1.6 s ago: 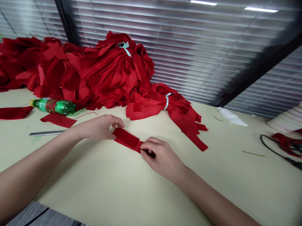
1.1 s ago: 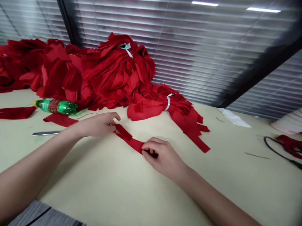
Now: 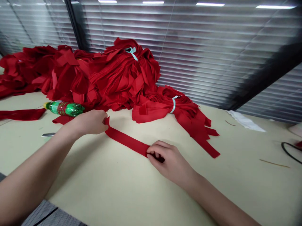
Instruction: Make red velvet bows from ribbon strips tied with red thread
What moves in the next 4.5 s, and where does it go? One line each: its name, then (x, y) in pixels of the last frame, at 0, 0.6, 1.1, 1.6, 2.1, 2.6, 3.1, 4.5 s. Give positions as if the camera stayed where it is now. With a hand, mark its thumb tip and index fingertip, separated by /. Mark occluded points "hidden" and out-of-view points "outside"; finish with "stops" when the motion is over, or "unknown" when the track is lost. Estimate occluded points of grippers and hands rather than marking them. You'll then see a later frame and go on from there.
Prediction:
red velvet ribbon strip: (134, 145) (133, 144) (137, 145) (150, 154) (142, 149) (141, 149) (141, 148) (143, 148)
left hand: (106, 127)/(103, 127) (107, 123)/(103, 123) (131, 124)/(125, 127) (147, 146)/(148, 150) (128, 129)/(125, 131) (124, 134)/(122, 136) (120, 141)/(130, 135) (124, 141)/(124, 137)
right hand: (152, 154)/(149, 157) (152, 155)/(148, 157) (151, 154)/(148, 157) (153, 145)/(153, 147) (153, 151)/(151, 152) (152, 155)/(146, 149) (148, 154)/(143, 155) (153, 154)/(148, 156)

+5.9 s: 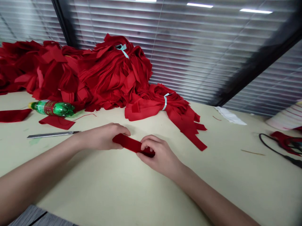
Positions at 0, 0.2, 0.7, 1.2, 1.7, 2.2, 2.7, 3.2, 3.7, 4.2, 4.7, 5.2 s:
red velvet ribbon strip: (135, 146) (135, 146) (137, 144) (139, 149) (140, 147) (139, 148) (136, 153) stops
left hand: (121, 145)/(130, 141) (124, 145)/(132, 140) (133, 163)/(144, 159) (136, 147)/(141, 147) (139, 150)/(140, 153) (138, 149)/(141, 151) (135, 152)/(135, 158) (135, 152)/(136, 157) (135, 152)/(137, 158) (136, 153)/(137, 157) (135, 151)/(136, 156) (134, 151)/(134, 155)
right hand: (141, 152)/(145, 153) (141, 152)/(144, 153) (146, 155)/(142, 155) (142, 149)/(139, 153) (143, 151)/(140, 151) (143, 149)/(141, 150) (139, 154)/(137, 157) (138, 155)/(137, 157) (139, 155)/(136, 156) (140, 155)/(137, 157) (141, 153)/(139, 158) (140, 153)/(139, 157)

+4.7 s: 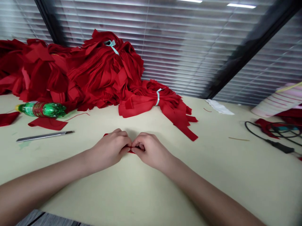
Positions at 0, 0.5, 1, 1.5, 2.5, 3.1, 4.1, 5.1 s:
red velvet ribbon strip: (131, 149) (130, 147) (127, 147) (125, 146) (131, 150) (136, 149) (133, 148) (131, 148)
left hand: (129, 146)/(131, 150) (128, 146)/(129, 150) (115, 146)/(120, 148) (101, 143)/(105, 143) (129, 147)/(130, 151) (126, 147)/(130, 152) (129, 146)/(130, 152) (129, 146)/(131, 152)
right hand: (136, 148)/(133, 152) (134, 148)/(133, 152) (135, 147)/(134, 151) (134, 147)/(133, 149) (133, 148)/(133, 150) (144, 150)/(141, 152) (135, 149)/(136, 150) (134, 147)/(135, 153)

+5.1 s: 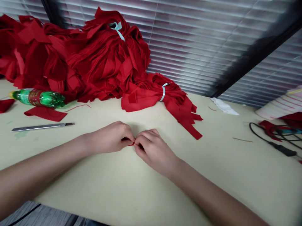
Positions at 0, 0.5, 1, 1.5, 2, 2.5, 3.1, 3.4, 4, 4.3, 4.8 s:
red velvet ribbon strip: (134, 144) (134, 143) (136, 144) (135, 142) (135, 143) (134, 143) (135, 139) (145, 150) (144, 154) (138, 148) (132, 145)
left hand: (133, 141)/(134, 148) (134, 142)/(134, 148) (132, 140)/(135, 148) (130, 140)/(134, 141) (130, 139)/(134, 147) (132, 142)/(133, 148) (133, 142)/(138, 142) (138, 144)/(143, 150) (140, 147)/(139, 152) (131, 140)/(127, 148) (133, 141)/(126, 149)
right hand: (137, 142)/(138, 148) (138, 143)/(138, 148) (139, 139)/(136, 143) (141, 139)/(140, 146) (137, 145)/(137, 146) (139, 142)/(140, 149) (140, 143)/(148, 141) (145, 148)/(161, 140) (145, 152)/(152, 144) (137, 138)/(139, 136) (82, 102)/(85, 102)

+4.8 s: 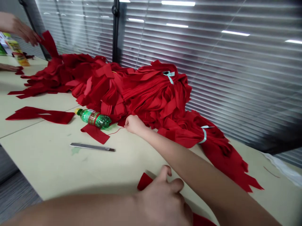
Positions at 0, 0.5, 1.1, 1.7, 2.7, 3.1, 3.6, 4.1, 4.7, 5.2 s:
red velvet ribbon strip: (182, 207) (187, 202) (183, 193) (189, 197) (186, 193) (189, 193) (191, 192) (191, 189) (192, 187) (194, 196)
thin red thread piece: (124, 127) (155, 140) (208, 185) hidden (194, 211) (187, 209) (195, 208) (193, 204) (197, 205) (200, 201)
left hand: (182, 201)/(174, 211) (179, 197)/(177, 198) (176, 192)/(182, 199) (180, 193)/(183, 197) (182, 193)/(184, 197) (184, 195)/(189, 200) (189, 196)/(192, 198) (189, 193)/(191, 191) (197, 192)/(189, 185) (188, 195)/(194, 199)
right hand: (123, 126)/(125, 127) (164, 141)/(164, 146) (195, 183)/(195, 190) (220, 208)/(221, 220) (199, 217)/outside outside (201, 224)/outside (197, 221)/outside (201, 223)/outside outside

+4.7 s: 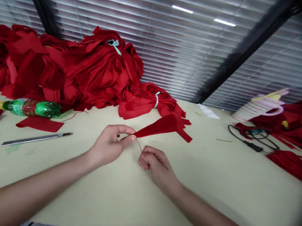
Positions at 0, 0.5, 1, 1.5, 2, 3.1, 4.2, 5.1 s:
red velvet ribbon strip: (136, 134) (138, 140) (139, 145) (138, 145) (136, 142) (134, 135) (139, 159) (138, 148)
thin red thread piece: (139, 145) (141, 141) (143, 138) (140, 137) hidden (135, 144) hidden (140, 153)
left hand: (137, 136)/(135, 135) (133, 141)/(138, 142) (129, 143)/(138, 144) (125, 144)/(138, 143) (128, 141)/(135, 145) (132, 137)/(133, 136) (133, 158)/(136, 166) (131, 149)/(135, 153)
right hand: (143, 154)/(151, 163) (140, 155)/(138, 166) (148, 138)/(155, 148) (144, 139)/(148, 147) (141, 147)/(143, 156) (140, 153)/(141, 162) (145, 163)/(151, 171) (144, 158)/(144, 167)

